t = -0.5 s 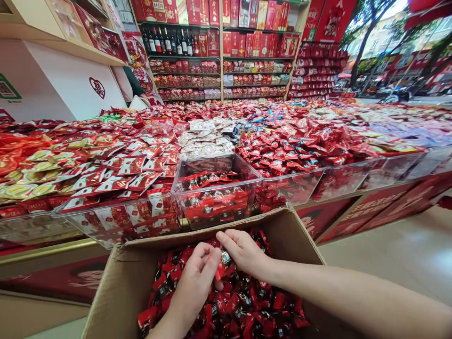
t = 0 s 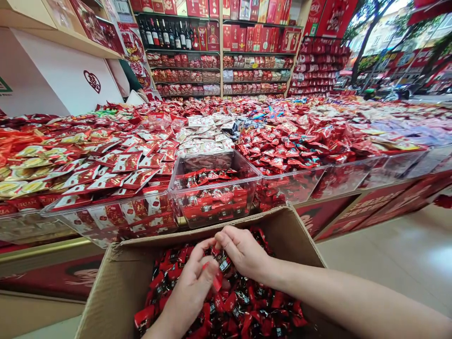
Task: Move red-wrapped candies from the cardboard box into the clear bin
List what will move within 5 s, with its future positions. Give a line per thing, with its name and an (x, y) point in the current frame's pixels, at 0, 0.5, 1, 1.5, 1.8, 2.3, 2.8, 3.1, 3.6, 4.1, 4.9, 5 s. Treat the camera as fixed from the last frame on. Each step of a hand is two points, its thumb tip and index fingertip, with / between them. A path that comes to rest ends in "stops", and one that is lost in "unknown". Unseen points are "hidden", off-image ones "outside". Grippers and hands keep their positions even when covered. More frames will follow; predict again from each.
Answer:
red and black wrapped candy: (221, 263) (212, 254) (207, 251) (211, 251) (206, 252) (178, 240) (189, 259) hidden hidden hidden hidden hidden
left hand: (214, 256)/(214, 243) (202, 246)/(214, 241) (202, 250)/(197, 237) (198, 248)/(203, 236) (194, 251)/(194, 246) (178, 261)/(196, 247) (182, 255)/(194, 267) (187, 253)/(209, 260) (196, 258)/(214, 266) (206, 266)/(219, 271) (211, 269)/(220, 271) (212, 270)/(221, 272)
right hand: (220, 233)/(221, 248) (219, 251)/(217, 253) (227, 259)/(217, 259) (220, 259)/(217, 250) (217, 255)/(215, 256) (197, 228)/(203, 236) (204, 275)/(211, 273) (217, 175)/(218, 176) (226, 186)/(225, 185) (227, 188)/(227, 190) (228, 189)/(222, 190) (228, 189)/(221, 190)

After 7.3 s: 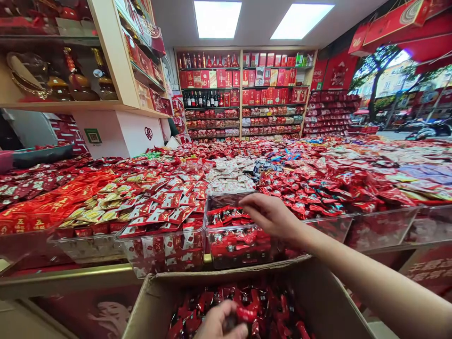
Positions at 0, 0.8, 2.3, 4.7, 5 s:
red and black wrapped candy: (242, 316) (242, 298) (229, 301) hidden hidden
left hand: (246, 309)/(249, 301) (247, 311)/(245, 285) (221, 283)/(233, 291) unknown
right hand: (246, 215)/(238, 213) (239, 280)/(251, 296) (243, 305)/(240, 313) (244, 331)/(248, 316) (239, 295)/(247, 303)

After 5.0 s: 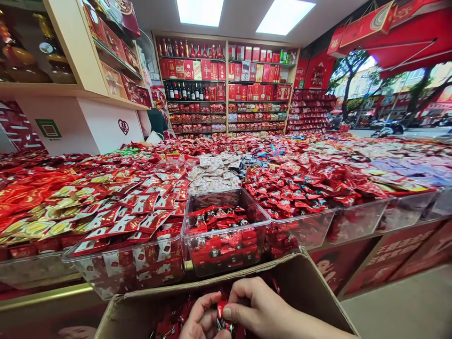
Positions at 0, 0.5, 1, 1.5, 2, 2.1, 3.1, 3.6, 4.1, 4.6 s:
red and black wrapped candy: (224, 319) (225, 312) (222, 305) (218, 323) (213, 221) (210, 219) (209, 217) hidden hidden hidden
red and black wrapped candy: hidden hidden hidden hidden hidden hidden hidden hidden (219, 332) (218, 305)
right hand: (223, 311)/(232, 317) (224, 300)/(234, 310) (231, 297)/(240, 307) outside/(224, 338) (222, 221)/(223, 219) (219, 224)/(220, 221) (219, 218)/(211, 221) unknown

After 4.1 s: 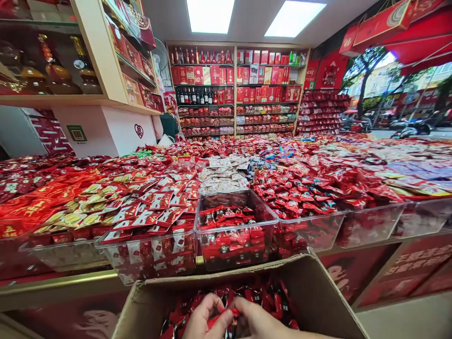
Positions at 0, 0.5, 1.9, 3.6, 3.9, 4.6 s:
red and black wrapped candy: (227, 318) (227, 293) (232, 300) (209, 217) (206, 215) hidden
left hand: (230, 301)/(223, 311) (224, 292)/(222, 282) unknown
right hand: outside/(226, 321) (227, 304)/(233, 300) (238, 294)/(241, 291) (213, 243)/(212, 233) (213, 226)/(213, 225) outside

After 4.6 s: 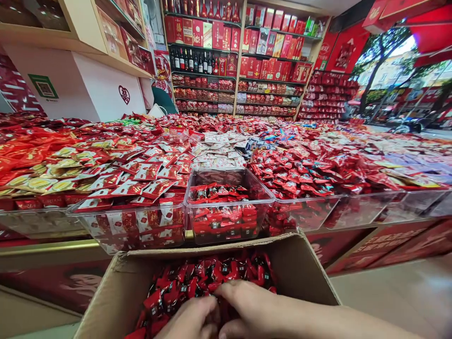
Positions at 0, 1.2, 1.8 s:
left hand: (220, 320)/(219, 321) (216, 280)/(211, 268) (203, 264)/(198, 252)
right hand: outside/(219, 315) (221, 277)/(227, 288) (237, 280)/(218, 273)

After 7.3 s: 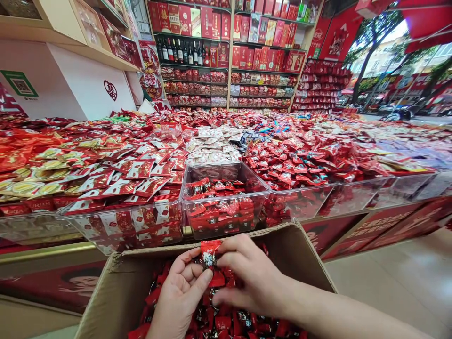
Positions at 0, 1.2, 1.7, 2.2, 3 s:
left hand: (212, 267)/(202, 248) (211, 275)/(210, 261) unknown
right hand: (219, 288)/(221, 266) (227, 212)/(227, 205) (219, 186)/(220, 186) (223, 317)/(220, 287) (226, 260)/(229, 264)

